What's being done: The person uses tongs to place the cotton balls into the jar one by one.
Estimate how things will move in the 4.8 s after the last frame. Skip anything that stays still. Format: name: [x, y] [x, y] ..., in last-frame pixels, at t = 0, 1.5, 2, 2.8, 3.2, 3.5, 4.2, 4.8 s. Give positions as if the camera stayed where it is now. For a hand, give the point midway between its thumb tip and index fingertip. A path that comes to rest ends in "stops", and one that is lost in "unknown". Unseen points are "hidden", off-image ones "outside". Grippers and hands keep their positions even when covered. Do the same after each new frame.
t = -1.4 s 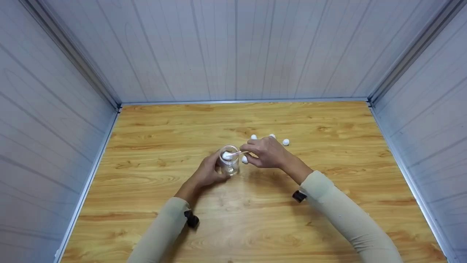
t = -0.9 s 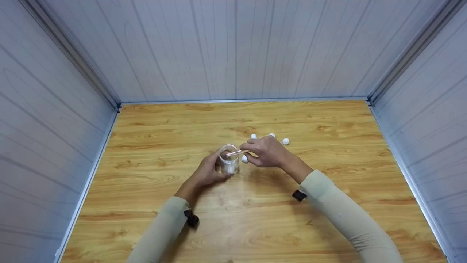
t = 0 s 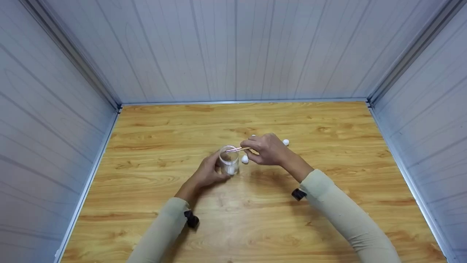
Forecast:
wooden tongs: [237, 150] [259, 140] [259, 145] [257, 150] [256, 154] [255, 156] stops
right hand: [241, 148] [260, 140] [261, 144] [259, 149] [258, 153] [257, 154] [257, 157] [257, 159]

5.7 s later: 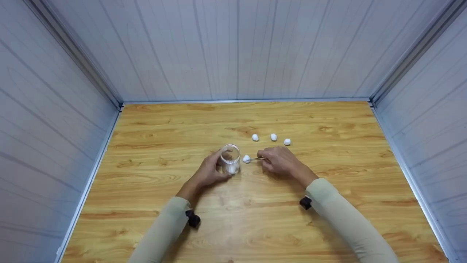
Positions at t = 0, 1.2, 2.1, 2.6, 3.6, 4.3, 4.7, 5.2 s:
wooden tongs: [256, 159] [260, 152] [261, 143] [261, 140] [255, 141] [249, 144] [246, 148] [243, 151]
white cotton ball: [247, 159] [248, 153] [249, 144] [248, 140] [242, 140] [234, 145] [231, 149] [229, 153]
right hand: [258, 159] [261, 152] [262, 143] [261, 140] [256, 139] [250, 143] [246, 147] [245, 150]

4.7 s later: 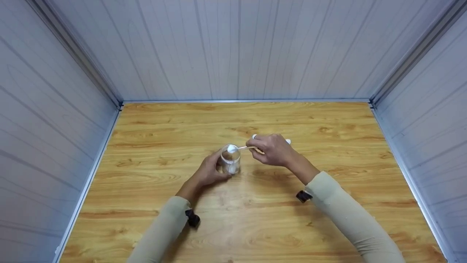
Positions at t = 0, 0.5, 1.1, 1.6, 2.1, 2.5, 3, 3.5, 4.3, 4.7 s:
wooden tongs: [246, 148] [243, 151] [244, 151] [244, 149] [251, 144] [262, 139] [268, 136] [266, 132] stops
white cotton ball: [231, 149] [229, 153] [230, 153] [229, 161] stops
right hand: [247, 147] [245, 150] [244, 150] [246, 148] [253, 143] [263, 138] [267, 135] [266, 132] stops

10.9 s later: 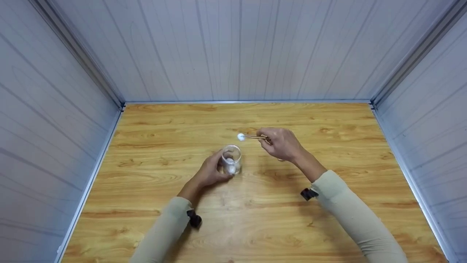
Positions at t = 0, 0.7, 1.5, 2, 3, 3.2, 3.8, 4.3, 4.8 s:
wooden tongs: [255, 137] [249, 144] [242, 152] [241, 152] [240, 150] [243, 147] [251, 143] [261, 142] [274, 139]
white cotton ball: [241, 137] [234, 145] [228, 154] [227, 155] [230, 162] [230, 162] hidden hidden hidden
right hand: [256, 138] [251, 143] [243, 151] [241, 152] [243, 149] [244, 147] [253, 143] [263, 142] [273, 139]

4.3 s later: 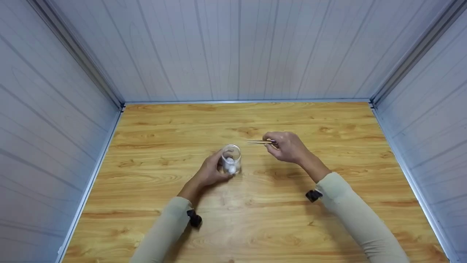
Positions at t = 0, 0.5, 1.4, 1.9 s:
wooden tongs: [261, 142] [273, 138] [288, 133] [294, 133]
right hand: [262, 142] [273, 139] [288, 134] [295, 134]

